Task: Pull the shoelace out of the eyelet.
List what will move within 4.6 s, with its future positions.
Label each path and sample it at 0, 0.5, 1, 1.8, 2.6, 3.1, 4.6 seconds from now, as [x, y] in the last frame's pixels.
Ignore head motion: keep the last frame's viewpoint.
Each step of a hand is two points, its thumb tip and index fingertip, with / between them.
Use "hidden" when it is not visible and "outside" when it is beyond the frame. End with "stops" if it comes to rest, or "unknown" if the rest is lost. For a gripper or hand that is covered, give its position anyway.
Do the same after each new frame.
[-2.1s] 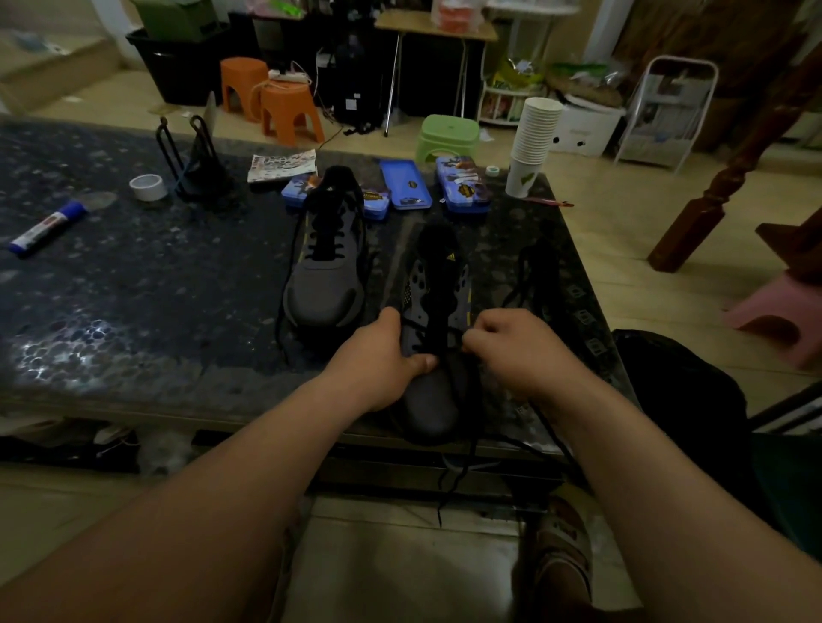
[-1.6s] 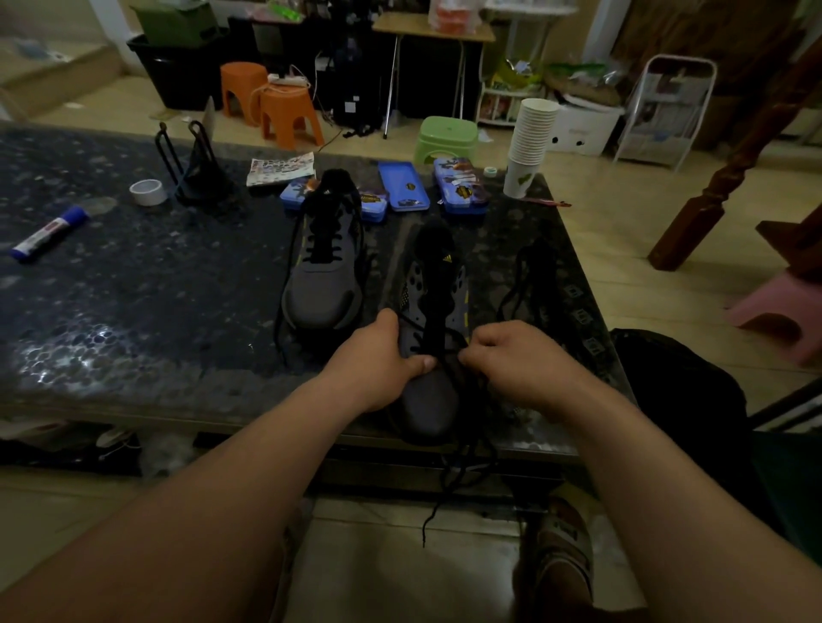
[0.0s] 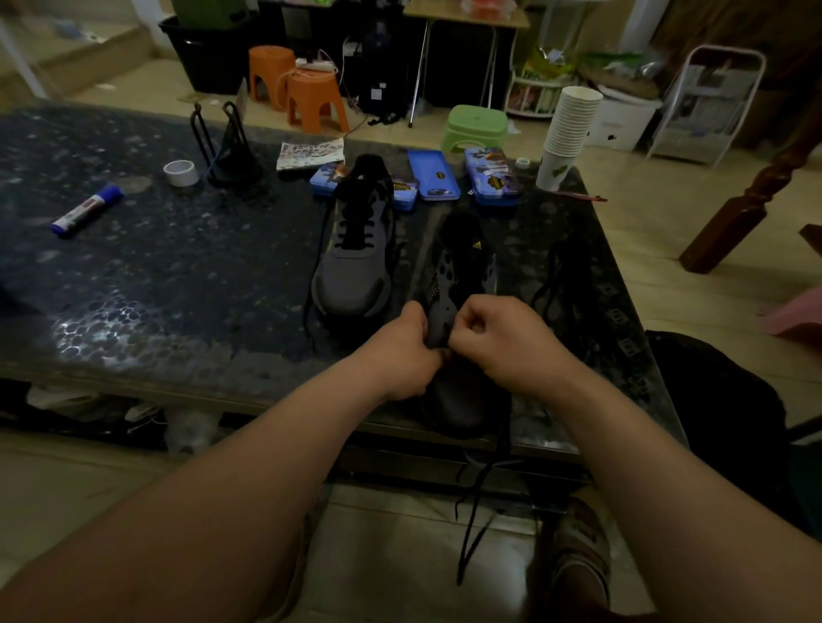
black shoelace: [501, 434] [500, 433] [497, 429] [495, 433] [501, 427] [491, 432] [489, 381]
left hand: [447, 350]/[426, 336] [448, 349]/[426, 336] [445, 348]/[427, 336] [453, 347]/[423, 336] [446, 346]/[428, 337] [451, 345]/[427, 338] [456, 342]/[459, 329]
right hand: [452, 329]/[459, 336] [455, 355]/[468, 367] [443, 329]/[458, 343] [455, 411]/[481, 426] [433, 314]/[461, 350] [449, 356]/[465, 376] [487, 342]/[493, 327]

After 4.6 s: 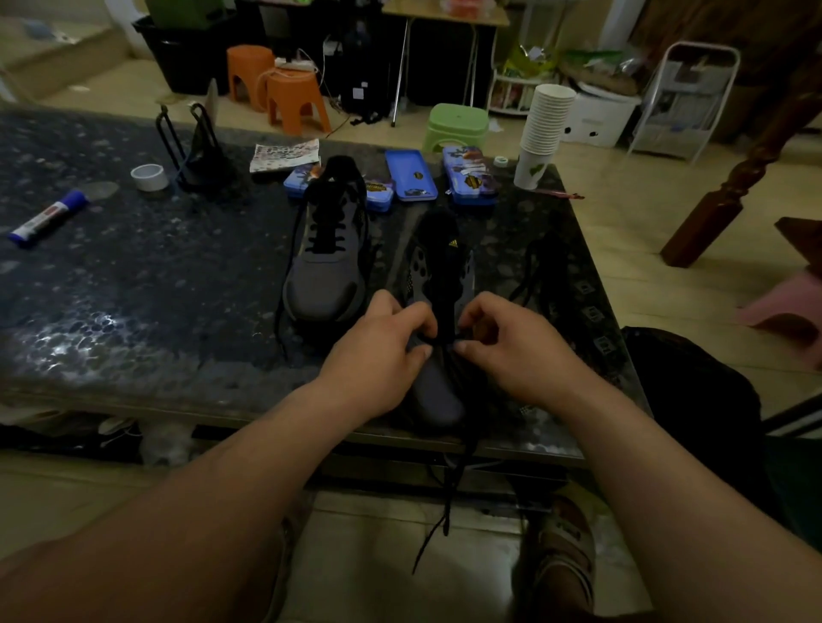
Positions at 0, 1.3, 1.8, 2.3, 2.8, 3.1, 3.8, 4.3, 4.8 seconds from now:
grey sneaker: [441, 324] [441, 325] [443, 326] [440, 325] [440, 326] [440, 326] [440, 326] [429, 303] [426, 344]
black shoelace: [462, 385] [466, 389] [465, 392] [469, 392] [472, 389] [462, 386] [463, 381] [456, 323] [435, 399]
left hand: [429, 346]/[431, 333] [429, 328]/[432, 318] [434, 344]/[436, 319] [417, 307]/[402, 331] [429, 333]/[413, 346] [432, 327]/[409, 342] [419, 327]/[407, 339] [379, 283]/[370, 319] [403, 343]/[384, 346]
right hand: [460, 346]/[465, 330] [447, 345]/[458, 348] [452, 361]/[465, 353] [451, 313]/[468, 348] [464, 326]/[467, 347] [451, 325]/[469, 344] [457, 326]/[475, 347] [574, 295]/[586, 307] [434, 361]/[467, 384]

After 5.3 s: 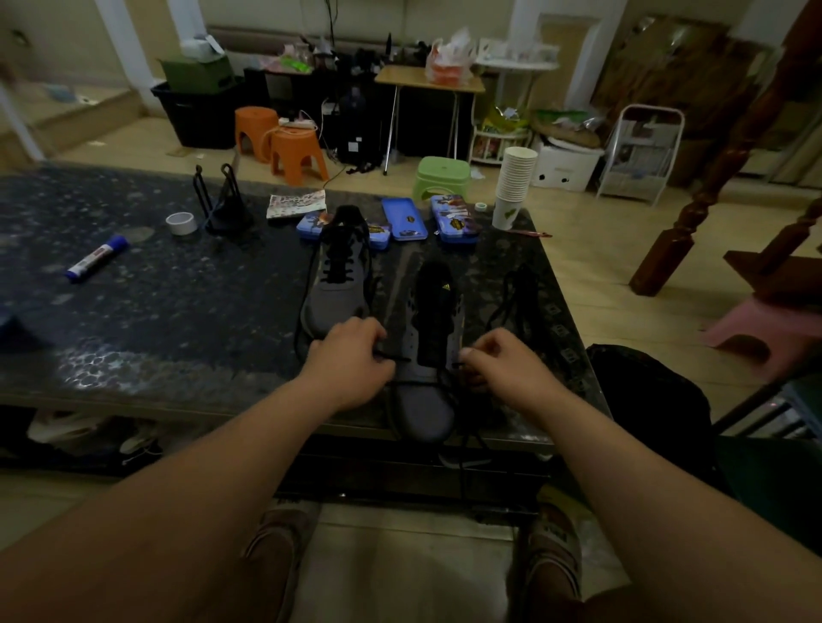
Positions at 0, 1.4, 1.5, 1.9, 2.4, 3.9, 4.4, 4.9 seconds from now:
black shoelace: [439, 383] [449, 393] [449, 394] [445, 390] [445, 398] [436, 418] stops
left hand: [392, 359]/[383, 347] [369, 349]/[351, 352] [395, 351]/[375, 347] [383, 346]/[376, 363] [421, 363]/[400, 379] [419, 362]/[400, 358] [384, 345]/[381, 354] [385, 352]/[381, 364]
right hand: [459, 349]/[468, 361] [492, 354]/[504, 368] [475, 351]/[486, 362] [483, 353]/[488, 374] [457, 358]/[472, 374] [456, 368]/[467, 368] [486, 353]/[479, 358] [473, 352]/[472, 368]

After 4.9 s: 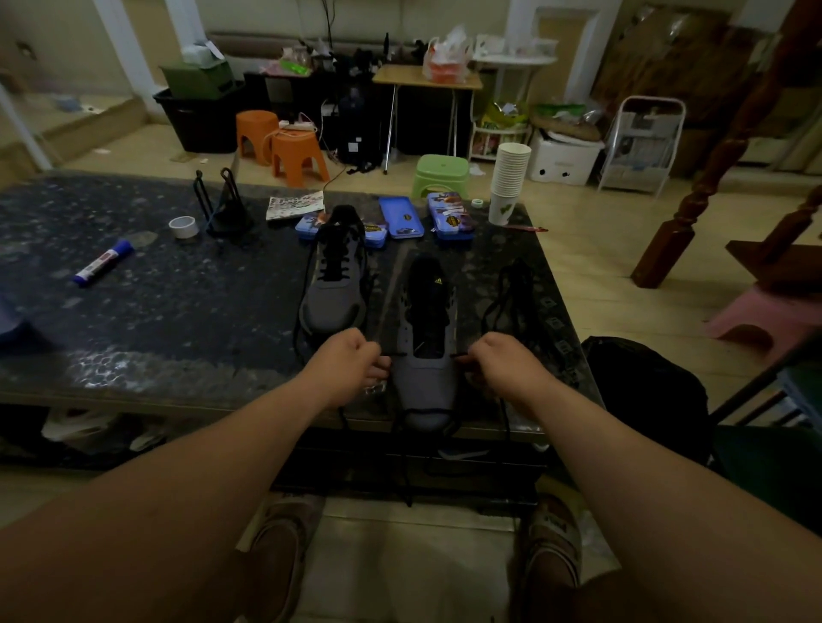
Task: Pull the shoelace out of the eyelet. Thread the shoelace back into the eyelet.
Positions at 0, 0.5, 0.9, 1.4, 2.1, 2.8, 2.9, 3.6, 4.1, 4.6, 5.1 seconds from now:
grey sneaker: [425, 346] [425, 346] [425, 346] [425, 346] [425, 346] [379, 300] [383, 294] [379, 232] stops
grey sneaker: [335, 275] [335, 275] [335, 275] [335, 275] [335, 275] [335, 275] [324, 267] [350, 317] [356, 331] stops
black shoelace: [430, 410] [433, 412] [438, 413] [393, 392] [299, 311] [232, 296] stops
black shoelace: [334, 258] [334, 258] [334, 258] [334, 258] [334, 258] [334, 258] [334, 258] [355, 299] [359, 306] stops
left hand: [380, 346]/[376, 359] [390, 355]/[380, 360] [388, 332]/[390, 351] [357, 230]/[358, 241] [280, 304]/[296, 332] [320, 289]/[278, 264] [370, 304]/[324, 268] [385, 369]/[336, 313] [325, 281]/[323, 296] [325, 262]/[311, 264] [335, 282]/[326, 285]
right hand: [465, 345]/[465, 361] [469, 346]/[466, 360] [460, 333]/[458, 350] [378, 316]/[358, 342] [339, 250]/[329, 260] [387, 364]/[410, 311] [389, 346]/[402, 296] [360, 306]/[384, 282] [403, 276]/[401, 286] [384, 281]/[391, 276] [386, 280]/[393, 289]

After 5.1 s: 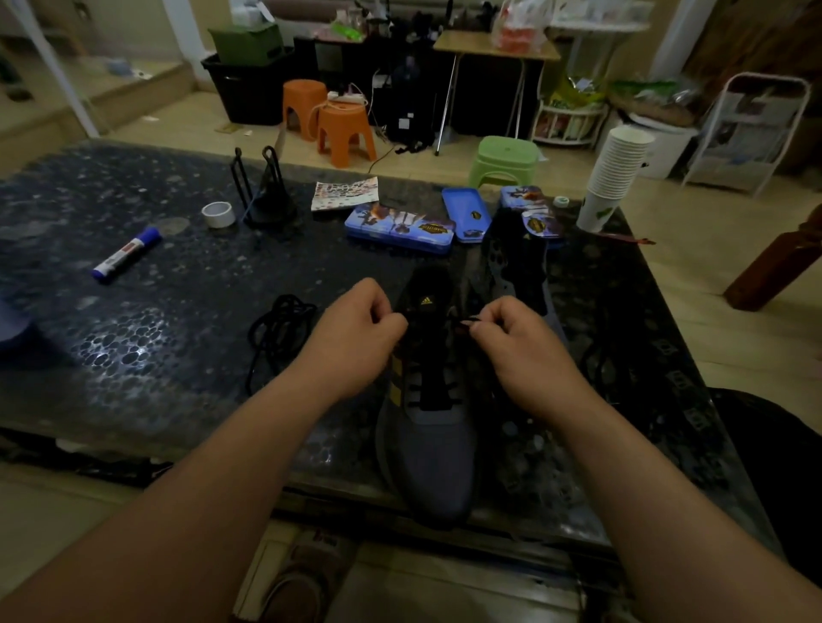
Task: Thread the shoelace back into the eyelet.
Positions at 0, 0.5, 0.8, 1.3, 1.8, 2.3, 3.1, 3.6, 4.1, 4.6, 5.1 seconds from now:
black shoelace: [432, 353] [430, 349] [435, 348] [429, 344] [431, 344] [429, 342] [433, 358] [430, 357] [430, 357] [427, 358] [388, 349]
left hand: [400, 316]/[388, 320] [395, 302]/[394, 316] [403, 301]/[405, 314] [387, 270]/[394, 309] [359, 257]/[372, 280] [333, 282]/[348, 305] [431, 327]/[428, 316] [426, 318]/[402, 336] [428, 313]/[411, 337] [388, 330]/[393, 366] [401, 332]/[409, 373]
right hand: [470, 320]/[478, 332] [476, 305]/[482, 324] [457, 305]/[459, 330] [482, 282]/[463, 317] [501, 268]/[483, 305] [517, 295]/[507, 321] [453, 330]/[483, 333] [451, 343]/[470, 353] [452, 345]/[471, 353] [458, 336]/[469, 355] [386, 360]/[397, 384]

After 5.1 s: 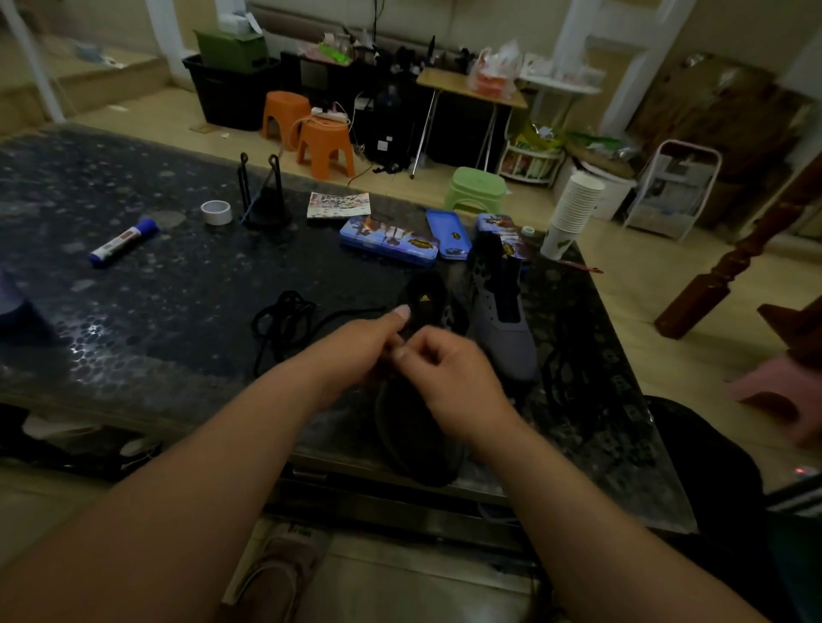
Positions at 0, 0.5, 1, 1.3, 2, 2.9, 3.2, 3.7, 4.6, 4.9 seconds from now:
grey sneaker: [421, 378] [421, 378] [421, 378] [421, 378] [404, 378] [410, 378] [407, 377] [407, 376] [412, 378] [414, 376]
black shoelace: [401, 337] [410, 355] [407, 352] [388, 346] [411, 348] [420, 353] [414, 347] [416, 340] [414, 346] [425, 353]
left hand: [409, 324]/[415, 358] [401, 380]/[393, 400] [410, 330]/[411, 347] [337, 309]/[316, 314] [411, 337]/[391, 321] [405, 341]/[385, 335] [407, 339]/[386, 335] [406, 338]/[387, 336] [406, 339]/[388, 336] [407, 337]/[392, 346]
right hand: [399, 345]/[407, 366] [416, 327]/[413, 348] [400, 368]/[405, 390] [440, 346]/[438, 357] [415, 324]/[420, 325] [444, 360]/[456, 377] [420, 331]/[436, 328] [416, 320]/[428, 326] [423, 328]/[443, 344] [471, 376]/[480, 392]

